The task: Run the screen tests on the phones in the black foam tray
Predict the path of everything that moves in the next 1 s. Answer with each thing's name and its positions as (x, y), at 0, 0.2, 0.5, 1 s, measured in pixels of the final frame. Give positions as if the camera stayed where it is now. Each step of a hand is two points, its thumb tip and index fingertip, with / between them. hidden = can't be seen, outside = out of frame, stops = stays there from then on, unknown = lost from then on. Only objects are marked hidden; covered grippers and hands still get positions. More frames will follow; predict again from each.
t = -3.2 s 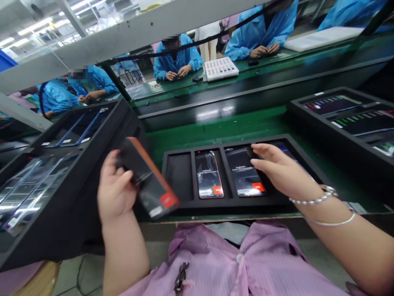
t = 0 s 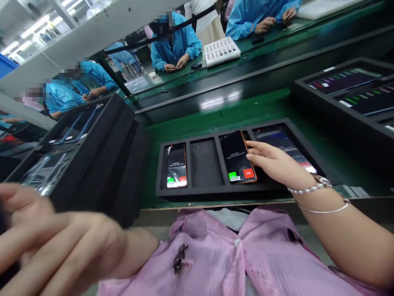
orange-edged smartphone: hidden (183, 156) (204, 159) (204, 160)
right hand: (242, 155)/(242, 143) (239, 157)/(236, 145) (238, 168)/(244, 140) (236, 192)/(240, 169)

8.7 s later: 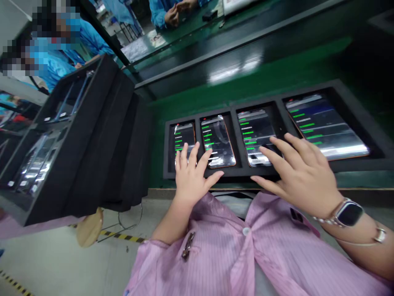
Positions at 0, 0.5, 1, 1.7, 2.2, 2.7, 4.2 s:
left hand: (221, 171)/(211, 150) (219, 173)/(210, 153) (216, 152)/(206, 132) (192, 154)/(176, 135) (186, 154)/(177, 143) (185, 148)/(169, 131) (178, 156)/(168, 138)
right hand: (252, 174)/(259, 149) (280, 171)/(278, 148) (266, 150)/(265, 125) (261, 154)/(262, 124) (331, 144)/(347, 114) unknown

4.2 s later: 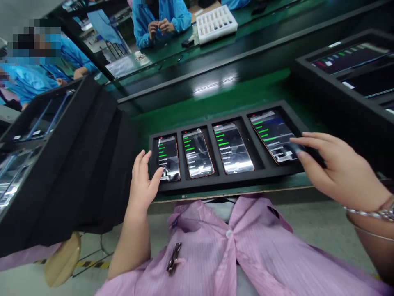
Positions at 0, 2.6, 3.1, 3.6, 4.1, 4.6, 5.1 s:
left hand: (160, 168)/(151, 152) (149, 188)/(137, 175) (144, 191)/(129, 172) (174, 195)/(164, 177) (201, 194)/(191, 173) (197, 181)/(187, 163) (196, 173)/(188, 159)

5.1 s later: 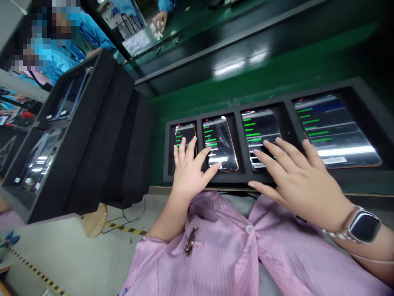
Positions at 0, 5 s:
left hand: (217, 164)/(209, 148) (204, 182)/(196, 158)

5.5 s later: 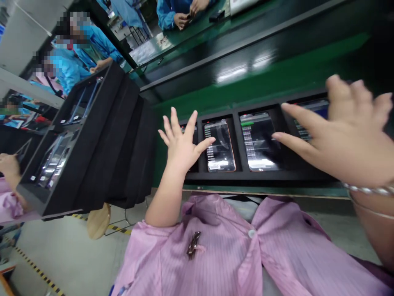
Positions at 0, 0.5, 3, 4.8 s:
left hand: (216, 142)/(198, 118) (216, 161)/(202, 136) (184, 156)/(173, 141) (195, 167)/(192, 158)
right hand: (277, 138)/(286, 111) (261, 162)/(263, 131) (319, 146)/(342, 116) (339, 162)/(363, 136)

